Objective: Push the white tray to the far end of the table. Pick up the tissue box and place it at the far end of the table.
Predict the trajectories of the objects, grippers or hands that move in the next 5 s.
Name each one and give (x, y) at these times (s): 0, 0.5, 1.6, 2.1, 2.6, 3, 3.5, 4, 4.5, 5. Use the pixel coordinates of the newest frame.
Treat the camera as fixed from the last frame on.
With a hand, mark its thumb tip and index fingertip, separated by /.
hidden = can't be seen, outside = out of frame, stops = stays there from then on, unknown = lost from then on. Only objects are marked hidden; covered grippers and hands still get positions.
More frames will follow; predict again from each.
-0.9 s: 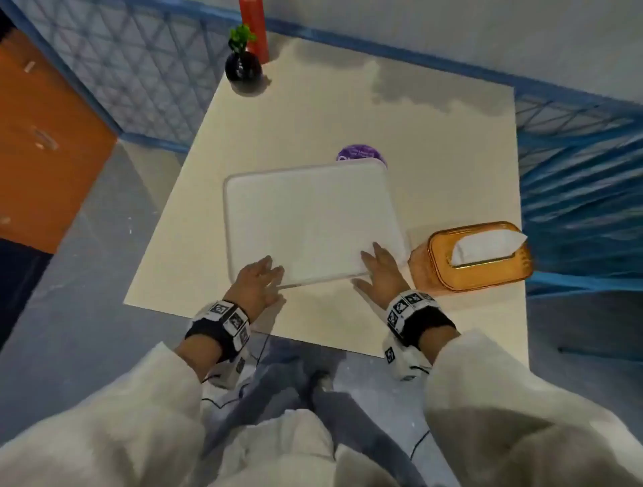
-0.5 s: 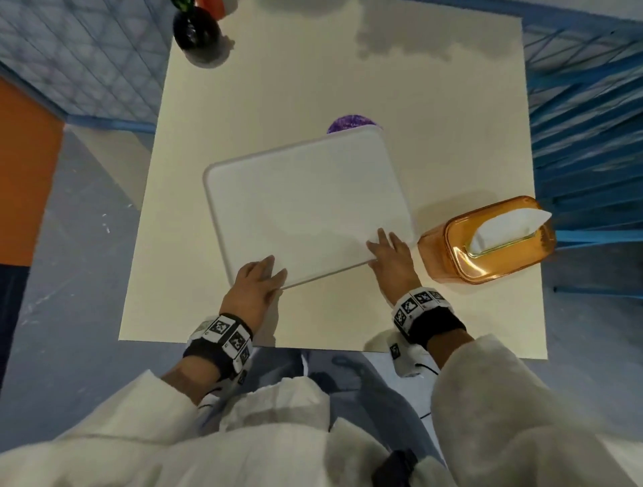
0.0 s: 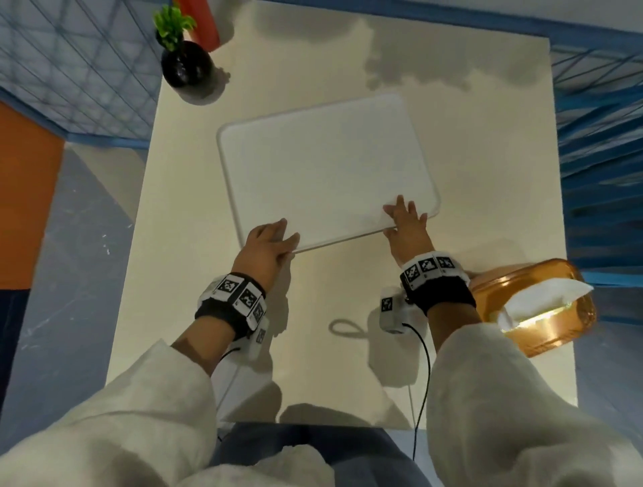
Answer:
white tray: (325, 171) (342, 112) (354, 83) stops
orange tissue box: (532, 307) (532, 307) (532, 307) (532, 307) (532, 307) (532, 307) (523, 292) (549, 148) (540, 87) (537, 81)
left hand: (292, 248)/(299, 233) (305, 177)/(316, 166) (293, 134)/(300, 128) (291, 132)/(305, 120) (383, 280)/(395, 259) (496, 383)/(448, 293) (516, 351)/(482, 281) (542, 205)/(495, 138) (535, 133)/(501, 69) (512, 115)/(486, 45)
right hand: (392, 228)/(387, 205) (401, 168)/(398, 147) (390, 147)/(394, 128) (385, 148)/(395, 126) (520, 226)/(507, 214) (612, 278)/(607, 264) (581, 264)/(561, 259) (606, 127)/(590, 121) (585, 74)/(589, 65) (584, 79)/(589, 77)

